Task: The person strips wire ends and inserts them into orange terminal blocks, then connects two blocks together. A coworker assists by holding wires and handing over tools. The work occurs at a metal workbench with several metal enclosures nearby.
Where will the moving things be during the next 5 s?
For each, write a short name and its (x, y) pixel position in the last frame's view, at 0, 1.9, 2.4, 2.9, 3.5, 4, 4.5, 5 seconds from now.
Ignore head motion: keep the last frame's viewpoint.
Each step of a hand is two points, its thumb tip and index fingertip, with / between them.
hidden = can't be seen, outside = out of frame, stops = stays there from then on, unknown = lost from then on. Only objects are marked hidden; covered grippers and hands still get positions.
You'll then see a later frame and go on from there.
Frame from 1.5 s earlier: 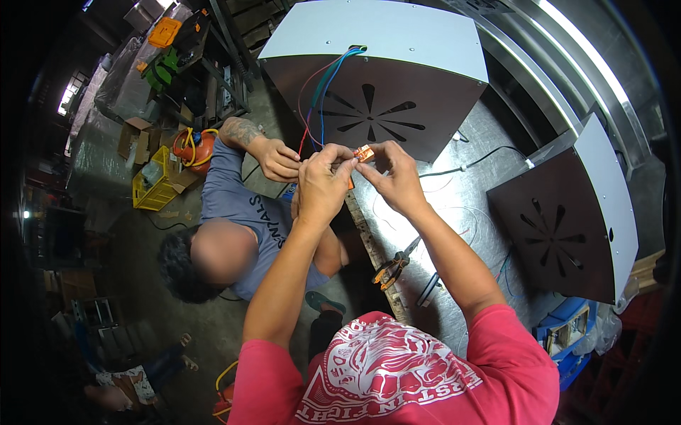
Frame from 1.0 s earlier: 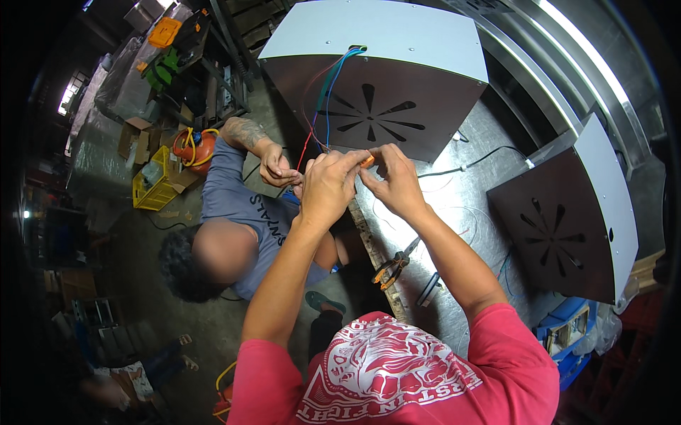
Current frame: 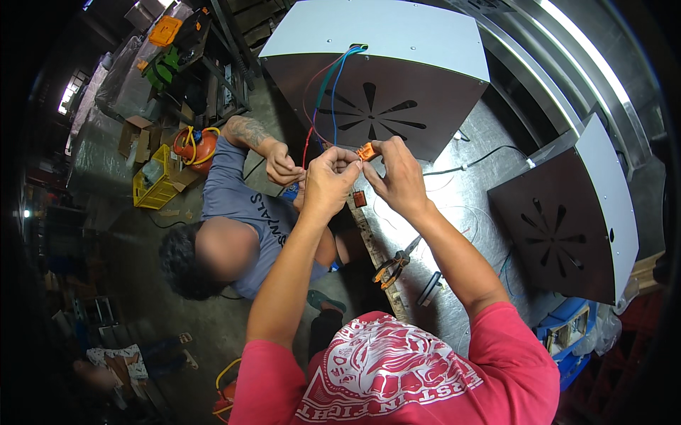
orange terminal block with red and blue wires: (366, 152) (374, 156) (382, 159) (391, 159) (409, 156) (408, 147) (409, 141) (411, 140)
left hand: (359, 162)/(355, 160) (366, 165)/(361, 164) (375, 167)/(372, 167) (384, 169)/(380, 167) (406, 179)/(402, 164) (359, 279)/(357, 268) (327, 299)/(327, 291) (296, 333)/(297, 327)
right hand: (365, 163)/(376, 147) (418, 171)/(437, 141) unknown

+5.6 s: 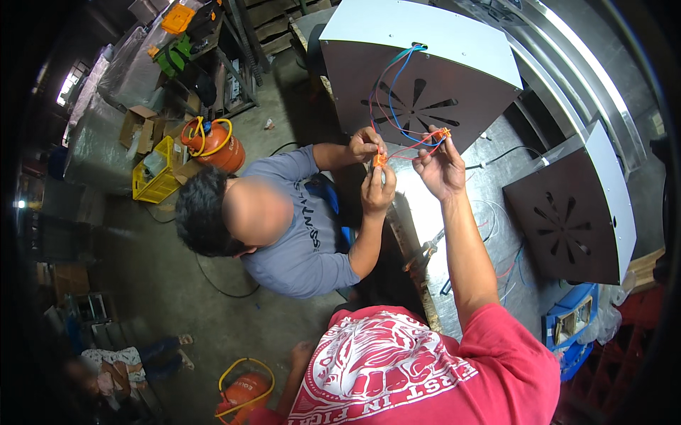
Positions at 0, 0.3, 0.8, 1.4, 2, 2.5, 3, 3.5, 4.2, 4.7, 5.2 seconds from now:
right hand: (451, 138)/(434, 128) (449, 140)/(431, 131) (446, 143)/(426, 132) stops

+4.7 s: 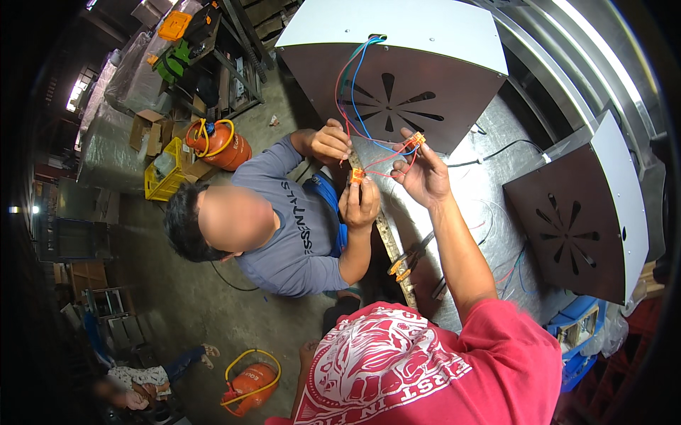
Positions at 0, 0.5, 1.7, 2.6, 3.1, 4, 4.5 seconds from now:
left hand: (319, 341)/(318, 340) (319, 341)/(318, 340) (320, 344)/(311, 339) (321, 343)/(316, 341) (319, 343)/(316, 342) (318, 342)/(316, 341) (310, 309)/(308, 303)

